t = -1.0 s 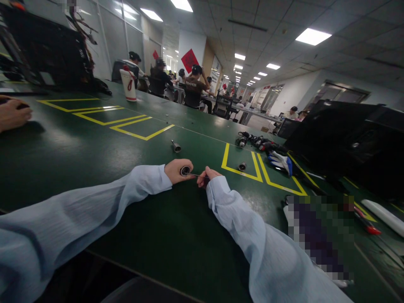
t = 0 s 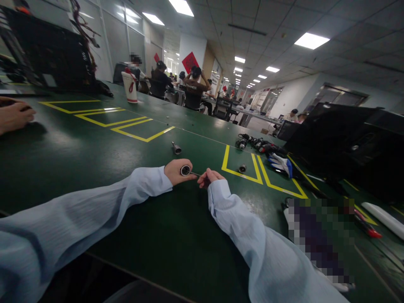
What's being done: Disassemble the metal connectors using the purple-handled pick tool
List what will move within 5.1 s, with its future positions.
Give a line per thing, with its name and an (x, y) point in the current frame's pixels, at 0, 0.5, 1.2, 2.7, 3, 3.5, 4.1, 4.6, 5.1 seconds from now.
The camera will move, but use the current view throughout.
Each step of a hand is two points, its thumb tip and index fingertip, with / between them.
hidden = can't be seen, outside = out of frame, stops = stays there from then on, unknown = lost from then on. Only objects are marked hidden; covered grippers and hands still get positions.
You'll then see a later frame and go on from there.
purple-handled pick tool: (203, 177) (206, 172) (201, 175) (229, 167) (228, 167) (212, 176) (192, 186) stops
round metal connector: (185, 170) (180, 165) (191, 178) hidden hidden (218, 169) stops
round metal connector: (177, 149) (177, 149) (177, 149) (173, 154) (173, 156) (181, 176) (181, 178) stops
left hand: (197, 177)/(189, 173) (194, 171)/(184, 168) (191, 189)/(202, 170) (176, 158)/(177, 151) (177, 161)/(178, 153) (184, 184)/(188, 172) (185, 189)/(186, 179) (186, 189)/(182, 183) (186, 187)/(181, 183)
right hand: (207, 168)/(203, 177) (212, 165)/(209, 172) (187, 185)/(196, 180) (224, 167)/(229, 166) (224, 168)/(230, 166) (212, 169)/(210, 178) (192, 180)/(192, 186) stops

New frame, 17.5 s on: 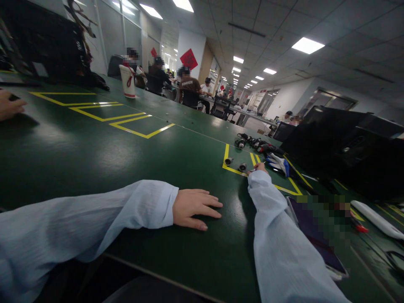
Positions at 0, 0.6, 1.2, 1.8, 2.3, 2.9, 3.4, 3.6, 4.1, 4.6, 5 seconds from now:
purple-handled pick tool: (258, 167) (237, 168) (222, 194) (222, 198) (237, 201) (236, 207) (234, 208) (233, 205) (235, 203) (225, 206) (221, 207)
round metal connector: hidden (224, 168) (210, 196) (211, 191) (209, 188) (205, 176) (207, 177) (208, 176) (208, 181) (208, 183) (205, 184)
left hand: (205, 231)/(224, 219) (214, 192)/(213, 183) (206, 205)/(215, 191) (204, 197)/(215, 193) (203, 195)/(214, 191) (204, 177)/(203, 170) (206, 178)/(206, 172) (208, 179)/(208, 171) (207, 186)/(209, 175) (210, 187)/(209, 177) (208, 186)/(207, 179)
right hand: (250, 166)/(253, 165) (223, 167)/(231, 166) (207, 202)/(216, 193) (217, 206)/(215, 201) (228, 200)/(224, 194) (228, 196)/(222, 205) (225, 196)/(219, 208) (222, 194)/(218, 208) (226, 198)/(223, 199) (218, 201)/(215, 202) (215, 203)/(212, 204)

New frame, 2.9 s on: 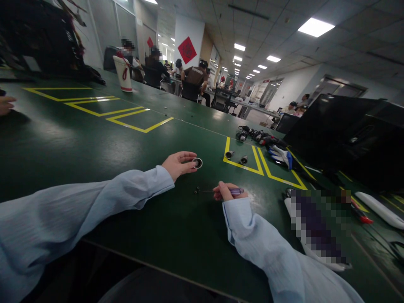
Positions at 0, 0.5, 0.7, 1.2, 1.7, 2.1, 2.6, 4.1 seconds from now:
purple-handled pick tool: (227, 191) (224, 192) (224, 189) (225, 186) (216, 190) (211, 190) (221, 196) (217, 193)
round metal connector: (198, 163) (199, 164) (200, 163) (200, 167) (200, 169) (197, 170) (195, 170) (200, 173)
left hand: (197, 164)/(196, 157) (199, 165)/(198, 159) (200, 165)/(200, 158) (199, 172)/(202, 162) (201, 173)/(202, 163) (200, 172)/(200, 165) (199, 170)/(198, 165) (201, 174)/(204, 166)
right hand: (218, 180)/(214, 190) (216, 181)/(210, 192) (213, 179)/(210, 193) (217, 182)/(214, 183) (209, 185)/(206, 186) (205, 187)/(202, 188) (211, 188)/(209, 196) (209, 188)/(207, 192)

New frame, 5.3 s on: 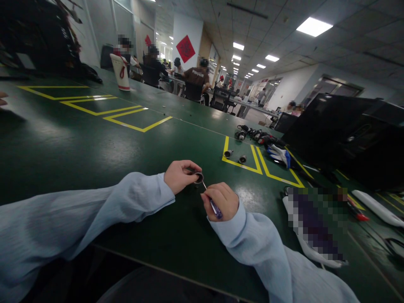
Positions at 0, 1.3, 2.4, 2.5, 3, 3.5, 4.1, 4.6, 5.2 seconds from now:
purple-handled pick tool: (211, 202) (218, 190) (219, 192) (218, 193) (216, 195) (217, 195) (216, 195) (215, 196) (214, 198)
right hand: (204, 196)/(202, 200) (211, 184)/(211, 194) (211, 190)/(209, 193) (211, 190)/(209, 192) (209, 192)/(206, 194) stops

